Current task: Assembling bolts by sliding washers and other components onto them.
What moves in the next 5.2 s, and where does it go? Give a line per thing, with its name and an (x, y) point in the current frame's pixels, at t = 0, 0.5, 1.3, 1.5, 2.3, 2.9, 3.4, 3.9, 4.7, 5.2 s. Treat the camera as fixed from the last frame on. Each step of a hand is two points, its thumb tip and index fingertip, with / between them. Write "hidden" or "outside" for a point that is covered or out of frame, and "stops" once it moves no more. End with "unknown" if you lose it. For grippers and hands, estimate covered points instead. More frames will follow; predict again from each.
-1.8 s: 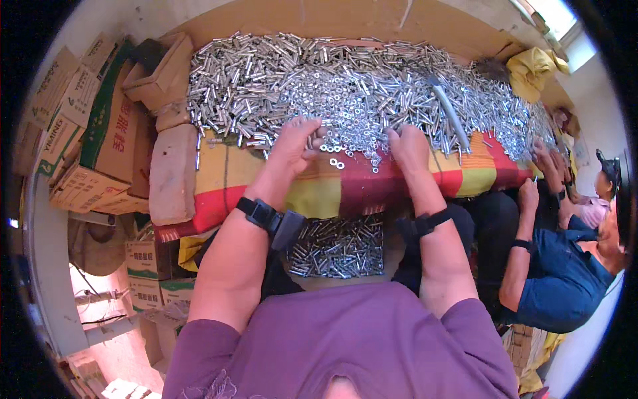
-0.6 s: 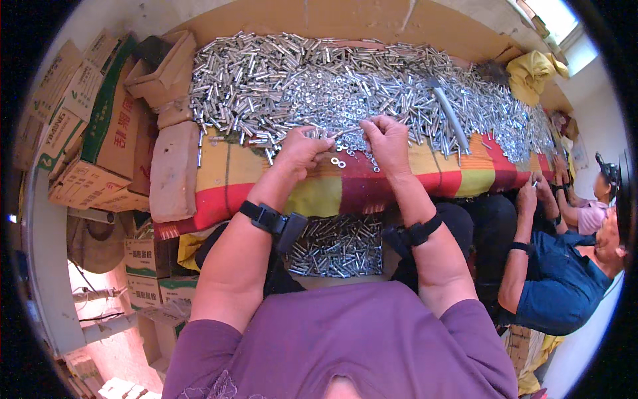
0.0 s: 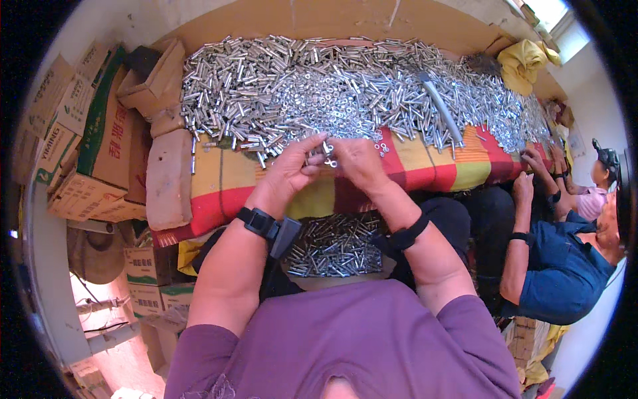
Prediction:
bunch of sleeved metal bolts: (313, 156) (314, 147) (316, 134) (310, 142) (309, 153) (309, 161) (303, 178) (291, 165) (277, 148) (301, 148)
silver bolt: hidden hidden (345, 134) (334, 140) hidden hidden hidden hidden hidden hidden
silver bolt: hidden hidden hidden hidden (360, 116) (323, 151) hidden hidden hidden hidden
left hand: (322, 136)/(321, 142) (308, 134)/(303, 131) (331, 142)/(328, 137) (328, 137)/(325, 135) (301, 129)/(301, 128) (316, 139)/(319, 145) (306, 146)/(314, 148) (339, 191)/(348, 176) (286, 156)/(283, 156) (314, 151)/(314, 152)
right hand: (330, 146)/(330, 148) (386, 129)/(393, 128) (360, 128)/(358, 134) (337, 145)/(344, 155) (363, 122)/(362, 124) (332, 165)/(333, 155) (302, 185)/(311, 147) (296, 209)/(304, 185) (334, 143)/(321, 128) (359, 166)/(343, 152)

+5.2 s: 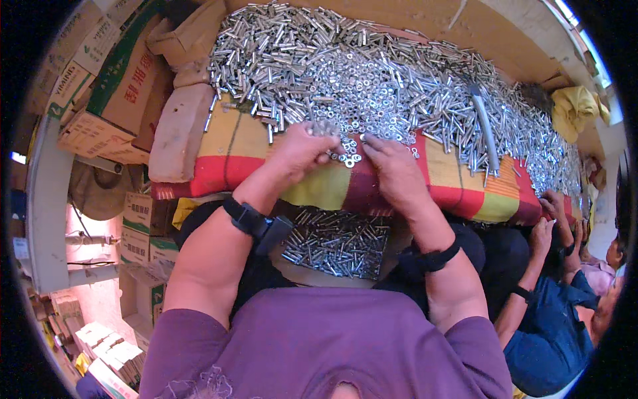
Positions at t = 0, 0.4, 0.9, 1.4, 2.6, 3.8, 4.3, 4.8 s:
bunch of sleeved metal bolts: (322, 130) (291, 113) (313, 144) (315, 147) (312, 141) (336, 153) (319, 153) (312, 143)
sleeved bolt with nut: hidden hidden hidden hidden (339, 145) (361, 162) hidden hidden
left hand: (335, 137)/(335, 138) (308, 123)/(301, 121) (327, 153)/(324, 152) (329, 158)/(324, 156) (332, 154)/(330, 151) (358, 179)/(353, 172) (333, 167)/(334, 168) (328, 154)/(326, 154)
right hand: (380, 165)/(367, 145) (400, 136)/(397, 130) (362, 156)/(367, 152) (358, 159)/(359, 153) (357, 145)/(361, 142) (396, 124)/(362, 116) (350, 141)/(354, 137) (350, 149)/(354, 143)

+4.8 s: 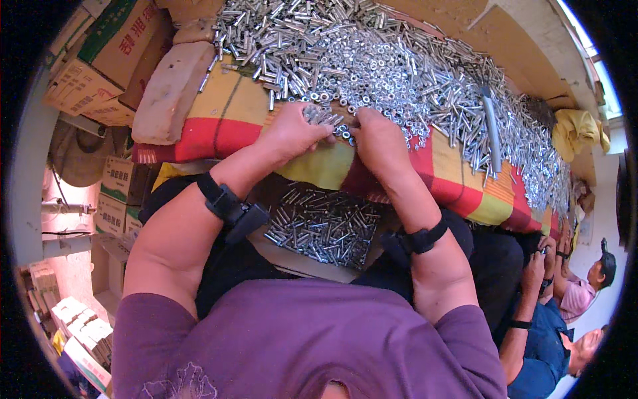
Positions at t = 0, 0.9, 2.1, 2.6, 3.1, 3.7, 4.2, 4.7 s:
bunch of sleeved metal bolts: (318, 116) (307, 117) (337, 119) (357, 137) (335, 130) (333, 120) (319, 109) (316, 118)
sleeved bolt with nut: hidden (337, 129) (358, 131) (384, 159) hidden hidden hidden hidden
left hand: (334, 129)/(331, 130) (326, 133)/(325, 131) (346, 134)/(349, 132) (369, 157)/(368, 148) (349, 143)/(353, 148) (344, 135)/(341, 133) (335, 124)/(328, 121) (334, 137)/(329, 131)
right hand: (356, 128)/(362, 123) (348, 136)/(353, 126) (371, 132)/(369, 121) (417, 98)/(383, 96) (371, 116)/(374, 109) (373, 116)/(376, 113) (374, 114)/(383, 116) (352, 124)/(348, 129)

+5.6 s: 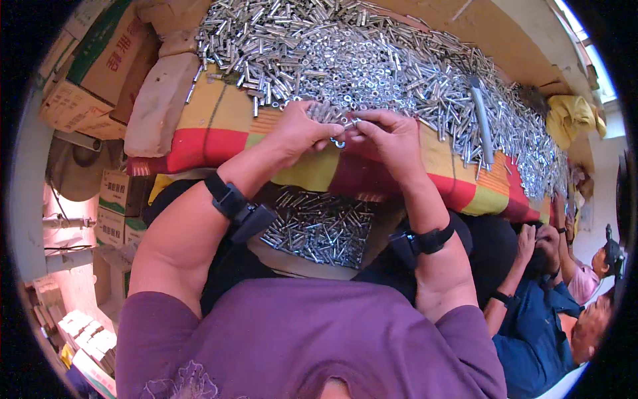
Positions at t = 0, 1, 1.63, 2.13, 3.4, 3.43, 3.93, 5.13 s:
bunch of sleeved metal bolts: (323, 113) (312, 127) (295, 112) (275, 112) (328, 111) (329, 111) (329, 117) (336, 110)
sleeved bolt with nut: (350, 125) (337, 153) hidden hidden hidden hidden hidden hidden
left hand: (342, 129)/(338, 125) (333, 146)/(329, 139) (313, 122)/(311, 121) (286, 120)/(279, 118) (347, 127)/(344, 124) (349, 127)/(345, 123) (348, 131)/(347, 129) (352, 127)/(345, 123)
right hand: (361, 122)/(356, 115) (384, 115)/(375, 112) (349, 130)/(356, 127) (345, 146)/(342, 142) (373, 121)/(375, 119) (374, 122)/(375, 120) (367, 125)/(364, 120) (360, 116)/(365, 130)

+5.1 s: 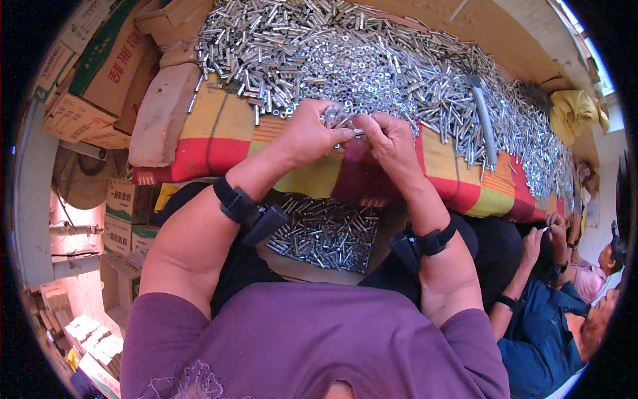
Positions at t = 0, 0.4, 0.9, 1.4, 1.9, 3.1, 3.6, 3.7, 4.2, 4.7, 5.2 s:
bunch of sleeved metal bolts: (336, 117) (327, 124) (267, 115) (309, 107) (305, 111) (317, 116) (317, 130) (314, 129) (312, 126) (317, 122) (331, 132)
sleeved bolt with nut: hidden hidden hidden hidden hidden (336, 124) (343, 141) (344, 141) (336, 138) (343, 136) (361, 146)
left hand: (353, 132)/(346, 130) (355, 141)/(350, 137) (280, 128)/(271, 123) (317, 116)/(306, 118) (315, 91)/(318, 99) (336, 130)/(330, 130) (335, 145)/(334, 139) (333, 146)/(333, 140) (332, 140)/(327, 136) (339, 134)/(338, 134) (352, 149)/(344, 146)
right hand: (360, 122)/(366, 136) (429, 124)/(366, 104) (360, 133)/(363, 129) (368, 134)/(373, 129) (392, 125)/(395, 122) (372, 122)/(372, 125) (354, 138)/(350, 140) (354, 138)/(349, 138) (360, 137)/(360, 134) (354, 131)/(351, 136) (402, 100)/(361, 92)

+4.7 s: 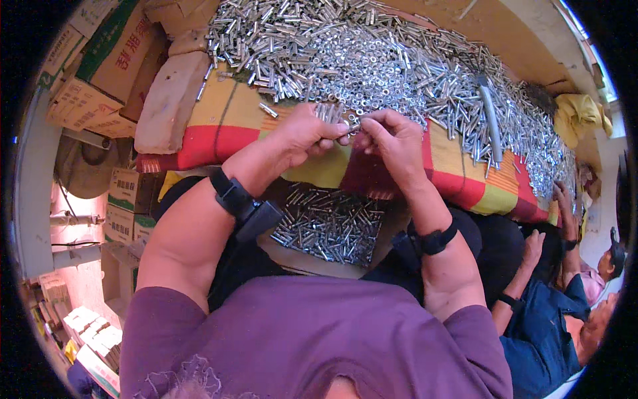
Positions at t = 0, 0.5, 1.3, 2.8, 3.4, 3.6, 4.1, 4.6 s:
bunch of sleeved metal bolts: (328, 113) (342, 123) (291, 106) (332, 121) (319, 114) (320, 110) (308, 98) (313, 98)
sleeved bolt with nut: (354, 128) (372, 138) hidden hidden hidden hidden hidden hidden
sleeved bolt with nut: hidden hidden hidden (352, 130) (346, 124) (346, 125) (339, 101) hidden
left hand: (349, 125)/(349, 125) (362, 141)/(354, 137) (308, 115)/(304, 115) (345, 134)/(345, 131) (340, 126)/(339, 126) (341, 125)/(339, 125) (336, 103)/(330, 105) (320, 106)/(315, 102)
right hand: (364, 122)/(362, 127) (414, 94)/(373, 85) (347, 124)/(353, 117) (380, 121)/(380, 120) (358, 125)/(352, 113) (354, 119)/(354, 127) (398, 107)/(359, 94) (347, 121)/(348, 115)

